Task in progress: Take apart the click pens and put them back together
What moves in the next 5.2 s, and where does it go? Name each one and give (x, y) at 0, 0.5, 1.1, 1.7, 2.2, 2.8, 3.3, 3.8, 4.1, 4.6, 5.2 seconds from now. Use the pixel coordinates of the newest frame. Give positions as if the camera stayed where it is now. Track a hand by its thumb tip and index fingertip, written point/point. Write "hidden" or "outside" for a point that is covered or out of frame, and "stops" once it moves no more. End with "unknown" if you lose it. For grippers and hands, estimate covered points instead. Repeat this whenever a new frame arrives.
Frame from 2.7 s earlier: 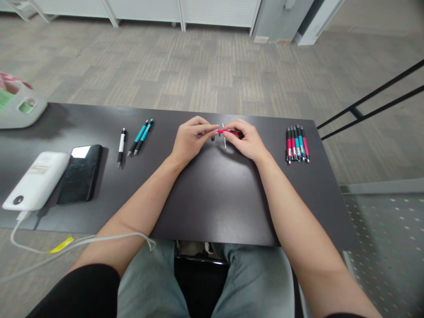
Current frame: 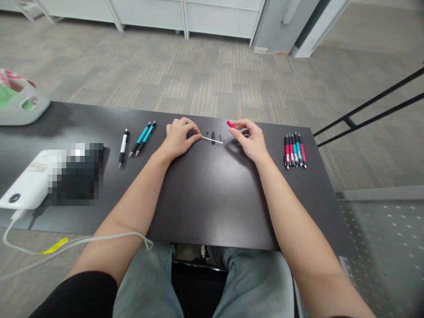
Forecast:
red click pen barrel: (235, 128) (234, 130) (232, 132) (229, 135) (233, 129) (238, 125) (234, 130) (231, 134) (230, 134) (231, 132) (232, 130)
white ink refill: (210, 140) (207, 123) (208, 125) (216, 131) (228, 116) (237, 107) (222, 119) (217, 127) (218, 128) (222, 123) (225, 121)
small pen spring: (221, 137) (221, 137) (221, 137) (221, 137) (221, 137) (212, 126) (204, 116) (205, 117) (212, 124) (217, 116) (221, 115)
left hand: (198, 136)/(199, 136) (193, 121)/(192, 122) (195, 122)/(194, 123) (211, 131)/(211, 125) (220, 143)/(220, 131) (222, 144)/(223, 142) (205, 114)/(198, 115) (207, 117)/(199, 114) (213, 121)/(205, 119) (220, 137)/(215, 123) (217, 143)/(216, 129)
right hand: (227, 129)/(229, 127) (225, 132)/(227, 129) (224, 135)/(225, 131) (221, 138)/(220, 137) (226, 133)/(227, 127) (233, 125)/(235, 122) (226, 133)/(230, 130) (222, 137)/(227, 136) (221, 138)/(226, 136) (222, 137)/(225, 132) (225, 135)/(229, 131)

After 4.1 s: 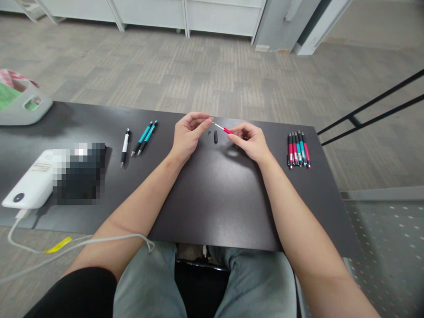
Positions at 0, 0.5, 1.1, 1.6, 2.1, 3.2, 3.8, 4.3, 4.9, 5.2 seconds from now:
red click pen barrel: (233, 133) (233, 131) (235, 129) (237, 126) (236, 129) (233, 132) (236, 129) (236, 129) (233, 131) (233, 131)
white ink refill: (220, 127) (224, 122) (227, 119) (228, 118) (222, 125) hidden (223, 125) (223, 126) hidden hidden
black pen grip section: (216, 137) (216, 137) (219, 134) (211, 117) (204, 117) (218, 127) (212, 122) (209, 122) (218, 128) (219, 127)
small pen spring: (214, 123) (220, 115) (223, 113) (222, 114) (215, 122) hidden hidden hidden hidden hidden
left hand: (216, 120)/(207, 118) (222, 136)/(217, 122) (219, 142)/(218, 129) (209, 116)/(209, 116) (201, 110)/(201, 114) (217, 122)/(214, 124) (211, 112)/(207, 120) (208, 111)/(204, 118) (217, 122)/(214, 125) (220, 123)/(216, 125)
right hand: (224, 137)/(228, 135) (224, 136)/(227, 131) (227, 134)/(231, 130) (230, 128)/(233, 127) (227, 132)/(229, 130) (224, 135)/(226, 133) (227, 132)/(229, 129) (228, 131)/(229, 129) (224, 135)/(227, 132) (225, 133)/(227, 132)

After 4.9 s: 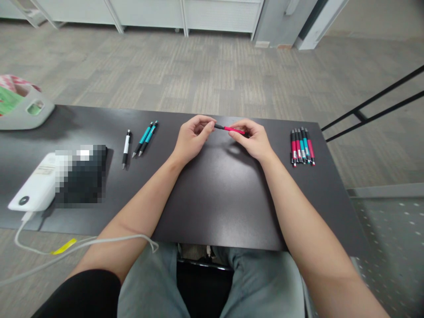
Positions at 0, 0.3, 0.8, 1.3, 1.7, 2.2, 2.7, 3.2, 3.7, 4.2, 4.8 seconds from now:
silver pen tip cone: (209, 132) (209, 132) (209, 132) (209, 132) (209, 132) (209, 132) (209, 132) (209, 132) (211, 120) (213, 125) (214, 126)
left hand: (218, 121)/(214, 124) (220, 122)/(216, 124) (220, 125)/(218, 125) (221, 127)/(218, 126) (222, 127)/(218, 127) (222, 128)/(219, 128) (224, 130)/(219, 131) (214, 140)/(212, 119) (214, 120)/(210, 120) (219, 122)/(211, 123) (217, 127)/(214, 124)
right hand: (225, 134)/(228, 131) (225, 131)/(228, 131) (228, 129)/(226, 135) (224, 134)/(229, 135) (227, 130)/(227, 140) (224, 131)/(227, 140) (224, 132)/(227, 140) (231, 125)/(231, 134) (228, 128)/(232, 132) (224, 133)/(230, 132) (226, 129)/(228, 135)

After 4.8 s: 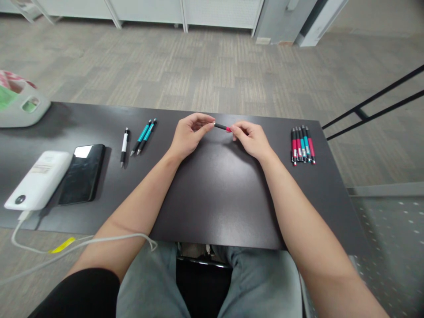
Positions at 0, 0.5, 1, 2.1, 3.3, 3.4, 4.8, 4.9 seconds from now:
red click pen barrel: (233, 131) (232, 131) (232, 132) (233, 134) (284, 113) (291, 121) (288, 142) (288, 142)
black pen grip section: (221, 126) (220, 126) (220, 129) (222, 131) (277, 135) (284, 138) hidden hidden
silver pen tip cone: (213, 124) (212, 122) (213, 128) hidden (275, 145) (282, 147) hidden hidden
left hand: (216, 125)/(213, 122) (218, 125)/(213, 116) (217, 125)/(210, 130) (218, 129)/(212, 134) (224, 135)/(219, 137) (224, 135)/(219, 137) (217, 134)/(215, 138) (217, 134)/(215, 138)
right hand: (226, 127)/(228, 134) (224, 128)/(227, 135) (224, 129)/(225, 136) (226, 128)/(228, 137) (267, 115)/(274, 113) (275, 119)/(284, 116) (283, 147)/(280, 142) (283, 147)/(281, 142)

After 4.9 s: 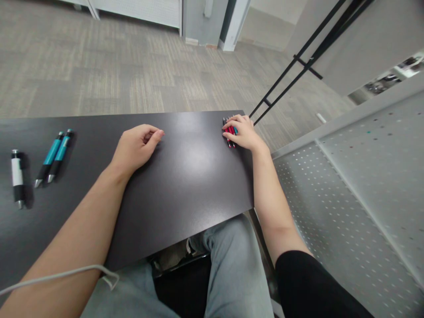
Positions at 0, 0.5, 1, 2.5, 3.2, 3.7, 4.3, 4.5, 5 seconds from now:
teal click pen: (61, 155) (61, 155) (61, 155) (129, 147) (135, 149) (142, 145) (145, 125) (158, 126) (157, 130)
left hand: (162, 134)/(161, 138) (162, 133)/(163, 137) (108, 116)/(104, 110) (110, 139)/(114, 139) (143, 152)/(131, 154) (138, 145)/(131, 146) (132, 126)/(127, 125) (153, 139)/(145, 136) (152, 138)/(142, 138)
right hand: (225, 135)/(222, 130) (223, 127)/(221, 125) (150, 145)/(151, 148) (145, 143)/(149, 144) (144, 144)/(148, 143) (145, 148)/(143, 138) (149, 124)/(156, 122) (166, 106)/(166, 111) (163, 106)/(154, 124)

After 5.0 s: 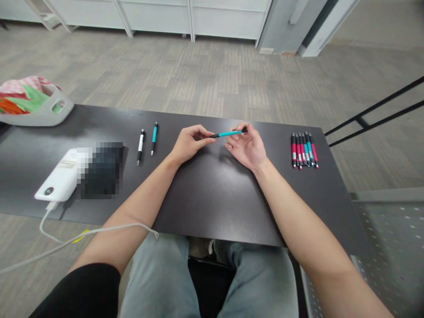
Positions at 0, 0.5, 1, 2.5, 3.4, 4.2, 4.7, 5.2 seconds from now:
teal click pen: (227, 134) (221, 129) (217, 135) (225, 136) (225, 133) (217, 135) stops
left hand: (221, 141)/(210, 138) (211, 125)/(203, 125) (209, 115)/(211, 119) (212, 118)/(213, 118) (209, 132)/(205, 121) (219, 117)/(218, 125) (221, 121)/(216, 124) (219, 122)/(211, 127)
right hand: (241, 115)/(225, 129) (230, 126)/(227, 130) (219, 130)/(213, 145) (216, 135)/(221, 136) (221, 129)/(222, 138) (212, 134)/(211, 143) (215, 134)/(214, 139) (209, 137)/(214, 140)

